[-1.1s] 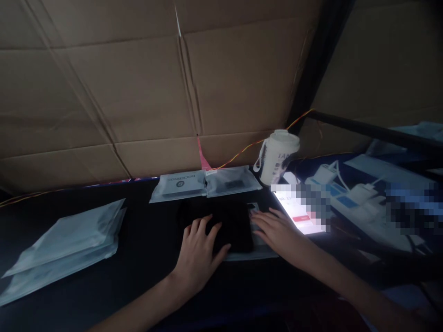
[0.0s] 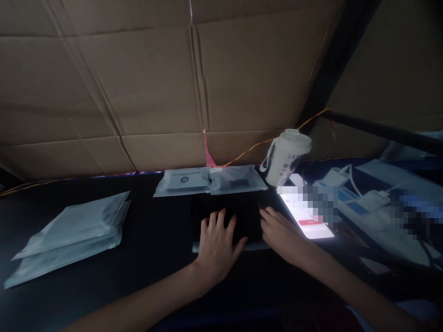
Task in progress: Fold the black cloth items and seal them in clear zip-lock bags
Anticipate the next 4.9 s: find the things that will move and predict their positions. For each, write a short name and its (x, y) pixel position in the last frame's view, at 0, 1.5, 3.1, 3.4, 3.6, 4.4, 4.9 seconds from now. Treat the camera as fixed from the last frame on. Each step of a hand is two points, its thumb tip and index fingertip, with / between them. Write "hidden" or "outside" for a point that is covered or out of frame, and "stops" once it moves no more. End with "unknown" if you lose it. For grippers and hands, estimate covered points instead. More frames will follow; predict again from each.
black cloth item: (227, 219) (207, 221) (207, 218) (207, 252) (213, 257) (216, 253) (216, 252)
left hand: (244, 237)/(236, 217) (154, 229)/(148, 236) (143, 231)/(139, 229) (158, 254)/(165, 236) (200, 240)/(201, 220) (216, 225)/(212, 206) (217, 233)/(205, 204)
right hand: (267, 232)/(267, 238) (264, 217)/(253, 214) (271, 222)/(274, 218) (259, 252)/(253, 237) (241, 233)/(243, 212) (238, 212)/(246, 201) (232, 209)/(242, 200)

